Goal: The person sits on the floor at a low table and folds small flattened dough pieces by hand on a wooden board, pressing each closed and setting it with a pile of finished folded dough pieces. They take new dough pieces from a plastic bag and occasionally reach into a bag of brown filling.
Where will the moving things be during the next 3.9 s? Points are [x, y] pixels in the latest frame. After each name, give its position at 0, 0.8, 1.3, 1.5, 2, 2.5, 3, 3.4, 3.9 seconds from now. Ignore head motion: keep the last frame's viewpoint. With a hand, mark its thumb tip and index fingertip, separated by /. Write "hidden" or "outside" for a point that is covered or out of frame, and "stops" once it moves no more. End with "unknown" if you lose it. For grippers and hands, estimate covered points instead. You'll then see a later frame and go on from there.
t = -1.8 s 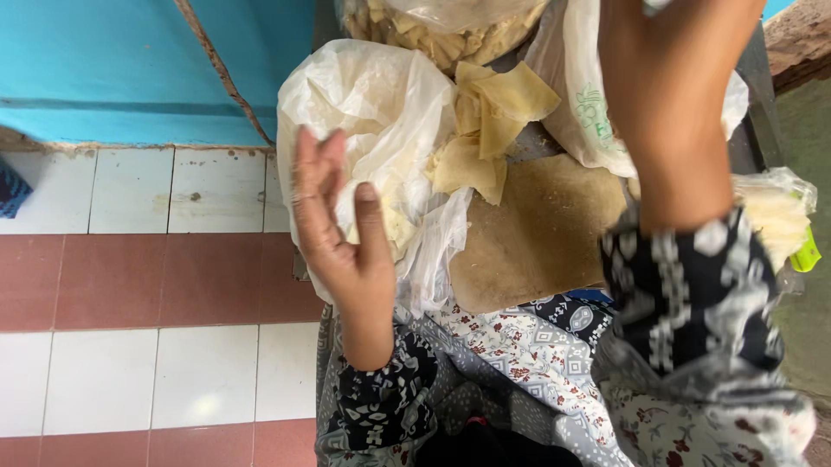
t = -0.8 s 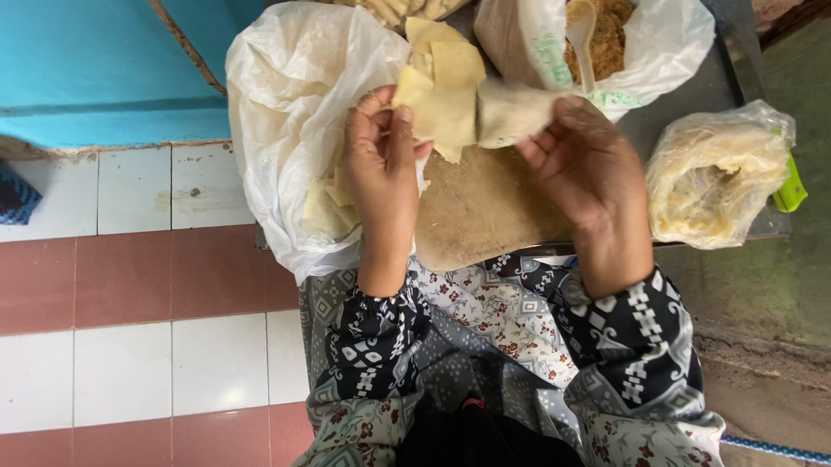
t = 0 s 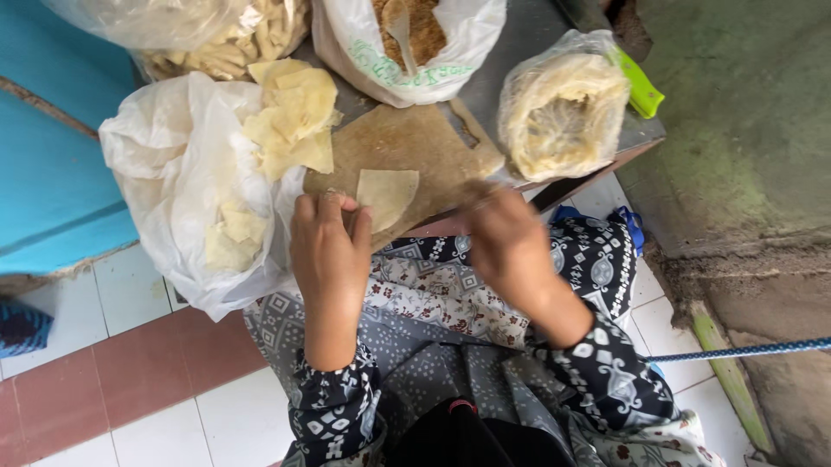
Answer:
thin fan-shaped dough wrapper: [386, 196] [402, 190] [403, 196] [401, 203] [403, 207] [408, 200] stops
white plastic spoon: [401, 35] [401, 35] [401, 35] [401, 35] [401, 35] [398, 28] [435, 11] [433, 21] [439, 146]
left hand: [366, 210]/[350, 207] [368, 188]/[355, 160] [366, 205]/[345, 175] [370, 205]/[346, 173] [375, 206]/[353, 181] [376, 214]/[369, 212] [378, 211]/[370, 207] [375, 211]/[367, 197] [374, 210]/[362, 188]
right hand: [484, 220]/[465, 195] [549, 132]/[529, 119] [469, 180]/[437, 172] [429, 197]/[400, 171] [446, 199]/[392, 167] [445, 77]/[450, 41] [483, 15]/[482, 21] outside/[494, 3] [532, 130]/[531, 127]

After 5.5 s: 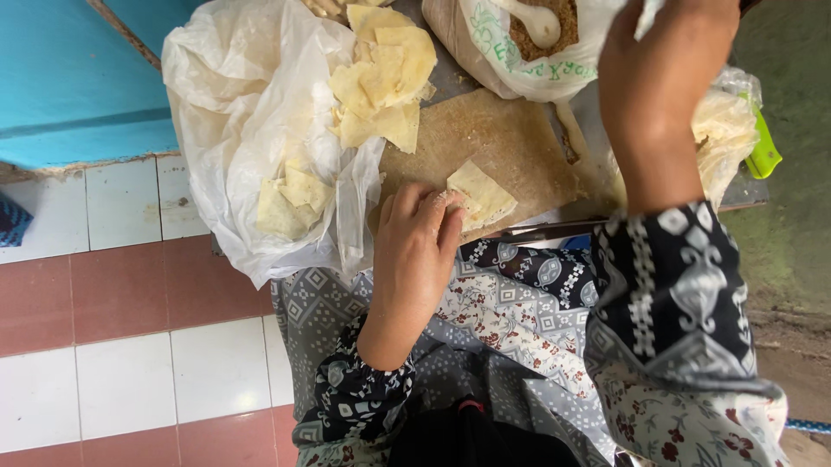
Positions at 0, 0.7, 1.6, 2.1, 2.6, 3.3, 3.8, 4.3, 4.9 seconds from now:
thin fan-shaped dough wrapper: [478, 196] [470, 195] [465, 187] [465, 187] [463, 183] [450, 181] [460, 182] [463, 177] [463, 168]
left hand: [460, 211]/[456, 197] [461, 213]/[455, 196] [459, 217]/[459, 199] [454, 193]/[448, 185] [457, 198]/[447, 188] [441, 178]/[438, 154] [448, 200]/[454, 173] [438, 200]/[453, 167] [455, 211]/[449, 171]
right hand: [640, 13]/outside [495, 186]/[509, 130] [481, 201]/[516, 165] [470, 194]/[493, 150] [473, 195]/[495, 142] [464, 199]/[470, 145] [464, 200]/[469, 146] [476, 192]/[484, 141] [468, 203]/[487, 148]

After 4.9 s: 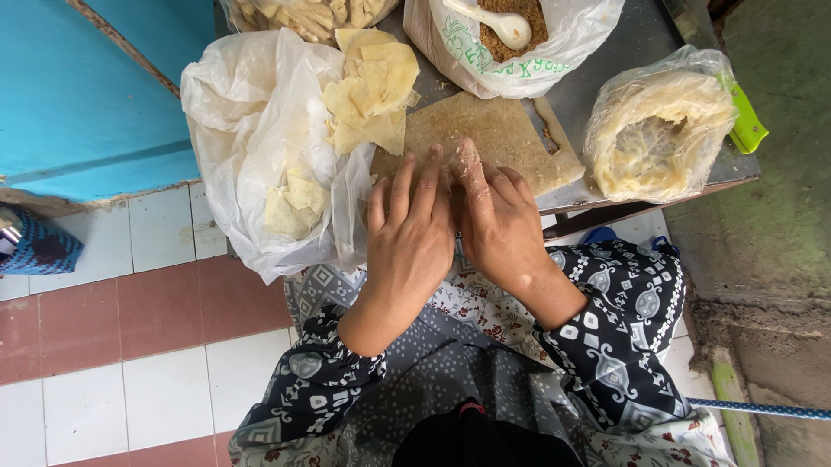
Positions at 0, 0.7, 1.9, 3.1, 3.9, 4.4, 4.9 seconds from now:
small torn dough wrapper: hidden hidden hidden [359, 118] [396, 153] [283, 147] hidden
pale yellow dough wrapper: hidden hidden hidden [393, 72] [393, 72] [393, 72] [383, 106]
left hand: [450, 207]/[441, 170] [450, 167]/[442, 111] [186, 197]/[136, 173] [335, 100]/[342, 95] [384, 155]/[383, 120] [300, 158]/[269, 105] [370, 129]/[346, 81]
right hand: [462, 199]/[470, 144] [464, 186]/[468, 106] unknown

